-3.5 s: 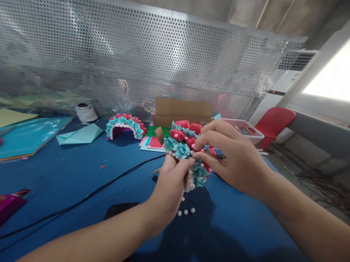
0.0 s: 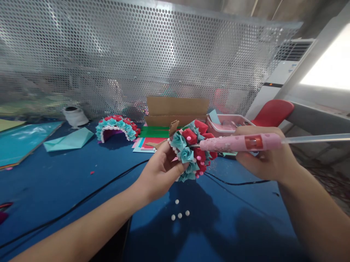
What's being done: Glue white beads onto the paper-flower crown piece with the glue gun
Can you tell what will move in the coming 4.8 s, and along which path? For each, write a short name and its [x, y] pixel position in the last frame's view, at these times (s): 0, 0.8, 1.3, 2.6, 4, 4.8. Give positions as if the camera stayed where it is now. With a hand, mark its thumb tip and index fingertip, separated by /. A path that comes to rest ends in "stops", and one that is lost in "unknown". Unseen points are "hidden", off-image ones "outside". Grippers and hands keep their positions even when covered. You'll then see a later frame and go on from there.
red and teal paper-flower crown piece with cardboard tabs: [191, 150] [191, 150] [188, 149] [171, 142] [176, 152] [177, 152]
pink glue gun: [240, 143] [236, 155] [233, 164] [222, 191] stops
white bead: [177, 202] [177, 202] [177, 202] hidden [181, 134] [181, 139]
left hand: [192, 161]/[189, 142] [192, 160]/[187, 144] [189, 158]/[183, 140] [173, 141]/[166, 136] [175, 142]/[173, 140] [175, 141]/[173, 146]

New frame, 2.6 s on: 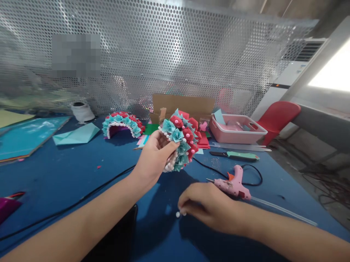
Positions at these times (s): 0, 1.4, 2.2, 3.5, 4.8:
red and teal paper-flower crown piece with cardboard tabs: [180, 140] [185, 150] [186, 150] [185, 152] [177, 146]
white bead: hidden [191, 132] [191, 137] [185, 143] hidden
left hand: [182, 139]/[175, 134] [185, 140]/[182, 138] [184, 139]/[182, 144] [185, 140]/[186, 141] unknown
right hand: [182, 212]/[178, 214] [194, 134]/[189, 130] [195, 136]/[189, 134] [199, 142]/[184, 144] [203, 158]/[185, 134]

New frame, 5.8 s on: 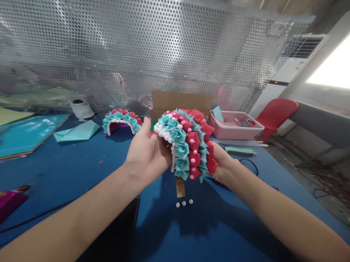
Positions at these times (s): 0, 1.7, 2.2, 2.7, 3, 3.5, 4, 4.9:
red and teal paper-flower crown piece with cardboard tabs: [186, 142] [180, 140] [176, 134] [173, 132] stops
pink glue gun: hidden [241, 134] [225, 152] [220, 169] [223, 170] [237, 154] [233, 128] [229, 145]
left hand: [156, 115]/[183, 118] [176, 131]/[175, 135] [180, 134]/[176, 134] [176, 132]/[174, 129] stops
right hand: [190, 129]/[174, 137] [228, 140]/[223, 137] [224, 155]/[222, 156] [222, 164]/[223, 163] [223, 163]/[221, 158] [227, 157]/[220, 156] [235, 148]/[230, 148] [229, 150]/[228, 153]

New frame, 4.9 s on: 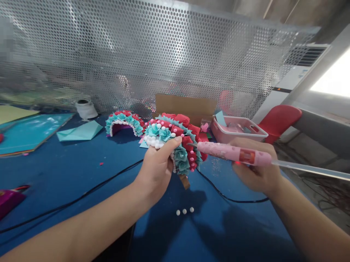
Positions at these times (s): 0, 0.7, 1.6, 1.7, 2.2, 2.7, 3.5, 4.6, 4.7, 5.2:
red and teal paper-flower crown piece with cardboard tabs: [177, 139] [175, 140] [175, 143] [175, 143] [174, 143] [174, 142] [170, 139] [160, 127] [159, 126] [174, 134]
pink glue gun: [235, 154] [233, 157] [234, 153] [234, 153] [231, 163] [241, 168] [237, 168] [241, 164] [230, 179] [240, 173]
left hand: [184, 141]/[178, 132] [186, 141]/[179, 138] [185, 136]/[181, 139] [186, 139]/[180, 140] [184, 137]/[178, 139] [186, 138]/[179, 138] [185, 141]/[174, 139] [173, 127]/[161, 129] [170, 123]/[159, 124] [174, 125]/[172, 130]
right hand: [235, 159]/[234, 162] [232, 159]/[228, 159] [232, 159]/[235, 164] [233, 159]/[235, 165] [230, 163]/[226, 162] [234, 164]/[234, 162] [233, 164]/[234, 165] [250, 170]/[236, 158] [250, 177]/[231, 173] [205, 175]/[198, 168]

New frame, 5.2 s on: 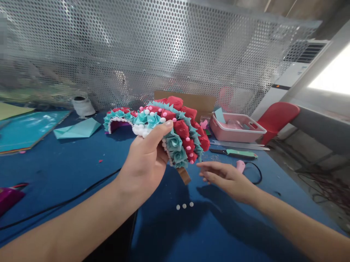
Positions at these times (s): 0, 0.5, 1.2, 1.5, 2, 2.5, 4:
red and teal paper-flower crown piece with cardboard tabs: [174, 129] [174, 126] [174, 128] [179, 134] [180, 137] [182, 140] [178, 141]
left hand: [174, 119]/[172, 125] [177, 119]/[170, 127] [181, 125]/[173, 123] [186, 133]/[180, 129] [187, 133]/[183, 126] [190, 134]/[184, 133] [190, 134]/[183, 134]
right hand: [205, 170]/[198, 164] [190, 172]/[187, 172] [206, 198]/[204, 198] [246, 141]/[246, 138] [213, 143]/[215, 144] [211, 143]/[207, 144] [197, 148]/[192, 147]

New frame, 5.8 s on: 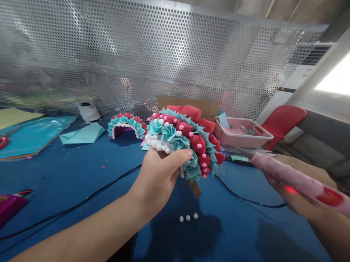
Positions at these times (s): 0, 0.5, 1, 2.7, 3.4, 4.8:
red and teal paper-flower crown piece with cardboard tabs: [185, 138] [183, 138] [181, 139] [153, 128] [174, 141] [179, 143]
pink glue gun: [298, 182] [268, 225] [263, 220] [247, 197] [239, 192] hidden
left hand: [195, 147]/[192, 132] [198, 150]/[191, 137] [196, 151]/[190, 150] [177, 137]/[160, 138] [185, 144]/[169, 143] [195, 148]/[192, 126]
right hand: [263, 176]/[246, 164] [256, 218]/[242, 191] [259, 203]/[251, 199] [248, 184]/[242, 186] [196, 220]/[192, 219] [205, 153]/[191, 154]

